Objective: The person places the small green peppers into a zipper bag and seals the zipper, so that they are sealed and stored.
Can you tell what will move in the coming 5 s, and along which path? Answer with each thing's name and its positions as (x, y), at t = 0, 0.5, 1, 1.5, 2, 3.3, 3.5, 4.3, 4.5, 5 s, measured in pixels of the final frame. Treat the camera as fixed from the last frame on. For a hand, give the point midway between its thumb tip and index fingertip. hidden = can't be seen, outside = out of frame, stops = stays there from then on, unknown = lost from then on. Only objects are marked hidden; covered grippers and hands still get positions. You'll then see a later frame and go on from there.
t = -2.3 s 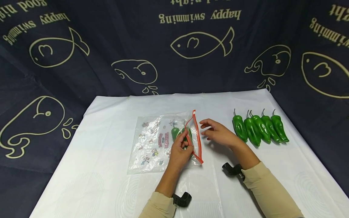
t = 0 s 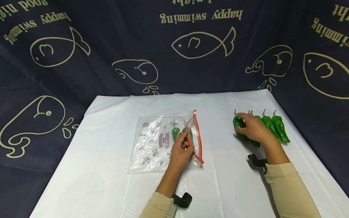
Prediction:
small green pepper: (239, 127) (240, 128) (239, 127) (238, 127) (237, 125) (229, 126) (227, 126) (217, 126) (213, 127) (206, 129)
right hand: (238, 122) (238, 123) (238, 122) (237, 123) (236, 121) (231, 120) (230, 120) (221, 119) (217, 120) (210, 123)

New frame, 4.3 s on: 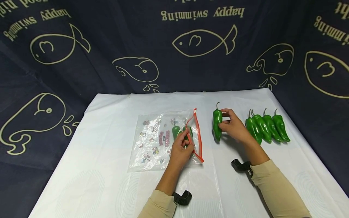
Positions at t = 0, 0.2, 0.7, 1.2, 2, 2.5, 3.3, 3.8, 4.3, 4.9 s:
small green pepper: (217, 125) (214, 125) (207, 128) (201, 133) (198, 136) (196, 136) (193, 137) (186, 135) stops
right hand: (221, 118) (218, 119) (210, 122) (203, 127) (201, 129) (198, 129) (196, 130) (194, 133) (200, 128) (218, 122)

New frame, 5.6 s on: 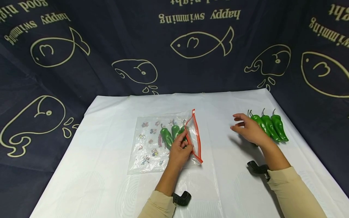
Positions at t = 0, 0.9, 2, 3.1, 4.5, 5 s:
small green pepper: hidden (251, 132) (251, 131) (249, 130) (234, 130) (226, 130)
right hand: (233, 121) (250, 122) (252, 124) (249, 124) (236, 122) (229, 122)

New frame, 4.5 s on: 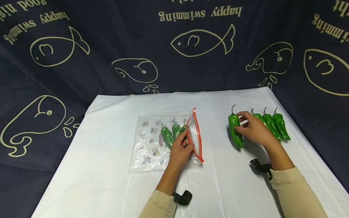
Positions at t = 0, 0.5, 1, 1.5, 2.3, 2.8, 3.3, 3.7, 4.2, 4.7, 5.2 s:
small green pepper: (235, 130) (228, 130) (219, 129) (208, 130) (198, 133) (196, 135) (196, 136) (195, 136) (193, 136) (191, 136) (187, 135)
right hand: (237, 121) (231, 121) (221, 121) (210, 122) (200, 124) (197, 128) (197, 129) stops

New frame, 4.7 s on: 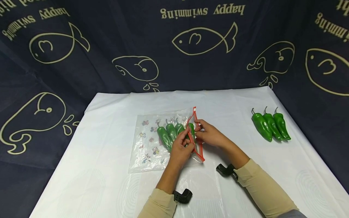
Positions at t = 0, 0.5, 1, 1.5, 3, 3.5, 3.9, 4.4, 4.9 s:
right hand: (196, 128) (196, 129) (196, 129) (203, 125) (231, 121) (245, 116) (254, 115) (261, 117) (260, 120)

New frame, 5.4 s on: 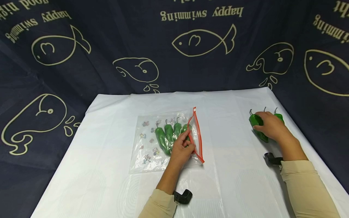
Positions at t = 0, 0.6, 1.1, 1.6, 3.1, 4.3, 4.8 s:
small green pepper: (258, 127) (258, 128) (258, 128) (256, 127) (237, 129) (221, 128) (210, 126)
right hand: (257, 120) (257, 120) (257, 120) (254, 119) (235, 121) (222, 119) (212, 117)

